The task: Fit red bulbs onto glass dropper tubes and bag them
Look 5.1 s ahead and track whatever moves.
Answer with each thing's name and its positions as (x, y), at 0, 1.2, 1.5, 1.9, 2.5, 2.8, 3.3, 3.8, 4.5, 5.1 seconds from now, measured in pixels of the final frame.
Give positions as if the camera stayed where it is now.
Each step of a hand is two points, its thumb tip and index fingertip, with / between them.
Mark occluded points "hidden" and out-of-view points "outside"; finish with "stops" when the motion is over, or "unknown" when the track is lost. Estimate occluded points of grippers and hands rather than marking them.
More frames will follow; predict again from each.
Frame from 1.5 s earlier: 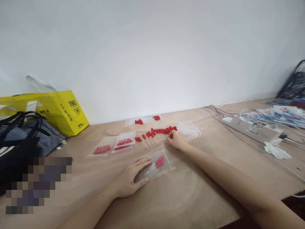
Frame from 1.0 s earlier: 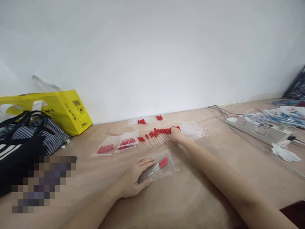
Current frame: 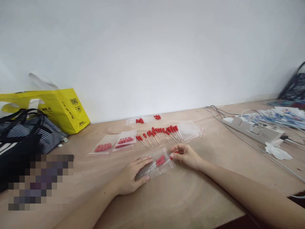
glass dropper with red bulb: (165, 163) (155, 168) (155, 168) (155, 168) (155, 168) hidden hidden hidden hidden hidden
glass dropper with red bulb: hidden hidden hidden hidden (174, 150) (168, 157) (162, 167) (157, 171) (154, 168) (154, 168)
glass dropper with red bulb: hidden hidden hidden hidden hidden hidden hidden hidden (168, 135) (174, 131)
right hand: (170, 156)/(172, 153) (169, 149)/(169, 149) (170, 135)/(168, 132) unknown

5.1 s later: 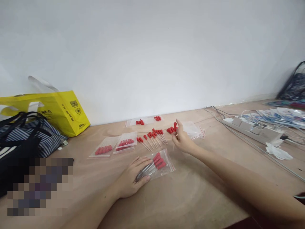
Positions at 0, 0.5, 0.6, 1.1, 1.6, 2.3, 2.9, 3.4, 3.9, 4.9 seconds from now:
clear zip bag: (156, 166) (156, 166) (156, 166) (156, 164) (156, 166) (158, 170) (158, 162) (157, 159) stops
glass dropper with red bulb: (175, 132) (173, 151) (173, 153) (164, 161) (158, 170) hidden hidden hidden hidden hidden
left hand: (149, 177)/(153, 162) (150, 176)/(153, 161) (150, 176)/(153, 161) (149, 175)/(153, 160) (148, 175)/(153, 161) (149, 178)/(155, 164) (152, 174)/(155, 166) (155, 176)/(156, 172) (150, 170)/(154, 170) (155, 167)/(158, 168)
right hand: (172, 137)/(174, 122) (174, 147)/(178, 144) (173, 148)/(178, 146) (168, 158)/(171, 156) (168, 169)/(166, 167) (175, 159)/(171, 158) (171, 162)/(168, 161) (171, 161)/(170, 162) (170, 158)/(170, 158) (163, 164)/(161, 163)

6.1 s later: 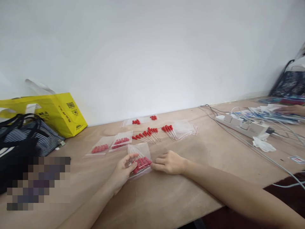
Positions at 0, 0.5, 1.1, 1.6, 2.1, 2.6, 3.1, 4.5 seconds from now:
clear zip bag: (140, 159) (105, 142) (102, 145) stops
clear zip bag: hidden hidden hidden (185, 131) (144, 161) (144, 175) (144, 172) (145, 164)
left hand: (141, 163)/(139, 156) (102, 137)/(101, 136) (134, 160)/(138, 159) (134, 159)/(136, 159) (127, 155)/(128, 143) (143, 175)/(146, 157) (143, 176)/(146, 157) (144, 172)/(143, 155)
right hand: (156, 166)/(154, 167) (157, 162)/(160, 164) (177, 129)/(176, 128) (181, 126)/(182, 128) (148, 148)/(149, 150) (159, 155)/(160, 157) (159, 178)/(154, 170) unknown

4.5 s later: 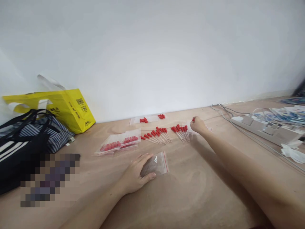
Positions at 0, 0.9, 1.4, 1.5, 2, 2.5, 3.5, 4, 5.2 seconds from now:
clear zip bag: (155, 166) (155, 166) (161, 164) (161, 164) (164, 164) stops
glass dropper with red bulb: hidden hidden hidden hidden (182, 132) (178, 129) (184, 143) (168, 160) (162, 165)

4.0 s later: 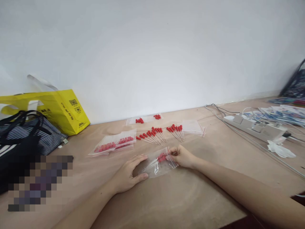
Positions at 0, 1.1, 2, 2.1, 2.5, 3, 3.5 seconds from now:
glass dropper with red bulb: (163, 160) (157, 165) stops
glass dropper with red bulb: hidden (165, 129) (163, 155) (160, 158) (157, 161) stops
glass dropper with red bulb: hidden hidden (163, 134) (163, 134) (163, 134) (172, 135) (180, 136)
right hand: (165, 158)/(163, 160) (161, 128)/(163, 121) (170, 147)/(170, 145) (165, 153)/(169, 150) (164, 155)/(164, 160) unknown

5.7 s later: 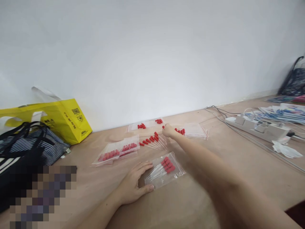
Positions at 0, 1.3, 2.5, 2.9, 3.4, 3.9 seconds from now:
clear zip bag: (164, 171) (161, 169) (161, 170) (158, 166) (152, 164) (153, 158)
glass dropper with red bulb: (165, 133) (171, 168) (163, 178) hidden hidden hidden
left hand: (153, 188)/(154, 167) (153, 183)/(153, 165) (150, 181)/(154, 168) (145, 167)/(146, 162) (149, 174)/(150, 167) (145, 175)/(148, 174)
right hand: (161, 130)/(162, 128) (180, 166)/(180, 163) (174, 177)/(176, 176) (178, 165)/(174, 164) (168, 164)/(166, 166) (168, 162)/(169, 165)

